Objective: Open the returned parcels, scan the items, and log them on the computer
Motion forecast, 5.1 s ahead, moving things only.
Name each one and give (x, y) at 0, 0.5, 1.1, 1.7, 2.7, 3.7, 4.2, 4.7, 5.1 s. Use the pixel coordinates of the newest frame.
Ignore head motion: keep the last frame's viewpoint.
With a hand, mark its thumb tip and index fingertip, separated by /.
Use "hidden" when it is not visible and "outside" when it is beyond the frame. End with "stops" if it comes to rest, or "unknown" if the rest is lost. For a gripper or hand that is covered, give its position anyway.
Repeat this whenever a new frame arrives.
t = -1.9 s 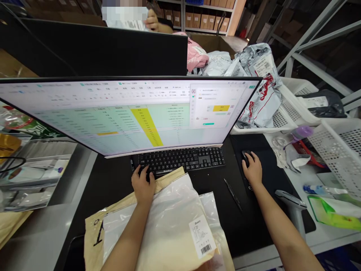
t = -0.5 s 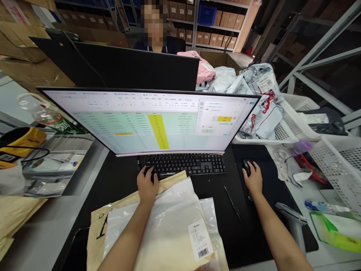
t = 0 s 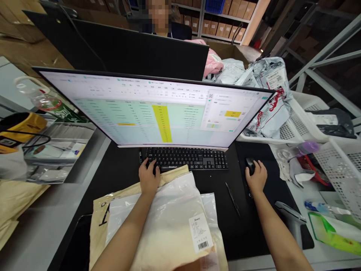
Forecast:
left hand: (157, 167)/(156, 160) (157, 167)/(156, 161) (157, 167)/(156, 161) (156, 169)/(156, 161) (171, 174)/(165, 162) stops
right hand: (248, 168)/(253, 162) (196, 164)/(196, 154) (251, 175)/(260, 167) (245, 171)/(249, 162) (244, 170)/(250, 162) (244, 172)/(246, 162) unknown

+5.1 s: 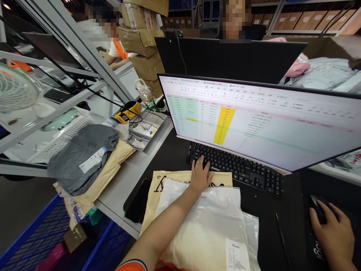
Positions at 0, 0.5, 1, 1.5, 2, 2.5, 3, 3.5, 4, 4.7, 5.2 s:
black computer mouse: (320, 209) (324, 208) (327, 207) stops
right hand: (313, 210)/(319, 198) (316, 208)/(324, 201) (319, 208)/(326, 201) (320, 208)/(327, 201) (318, 209)/(331, 202) (321, 210)/(332, 204) (323, 211)/(330, 204) (322, 211)/(328, 203) (322, 210)/(328, 203) (320, 208)/(327, 201) (318, 209)/(328, 202)

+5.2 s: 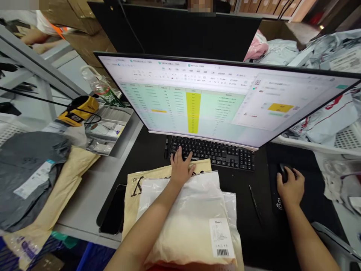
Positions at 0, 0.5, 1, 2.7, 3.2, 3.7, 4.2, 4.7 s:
yellow padded mailer with black lettering: (136, 190) (136, 190) (136, 190) (155, 220) (179, 263) (178, 237) (179, 230) (176, 232)
gray handheld barcode scanner: (333, 244) (333, 244) (333, 244) (333, 244) (333, 244) (294, 238) (248, 230) (257, 236)
left hand: (194, 164)/(190, 153) (192, 163)/(191, 154) (193, 163)/(191, 154) (114, 260)/(121, 249) outside outside outside outside

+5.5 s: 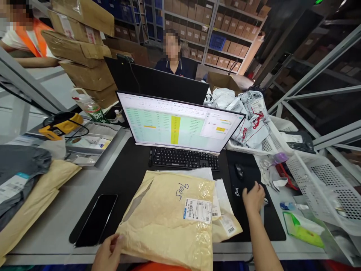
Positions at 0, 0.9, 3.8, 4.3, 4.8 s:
left hand: (123, 235)/(120, 236) (136, 239)/(141, 230) unknown
right hand: (247, 188)/(256, 183) (224, 208)/(225, 209) unknown

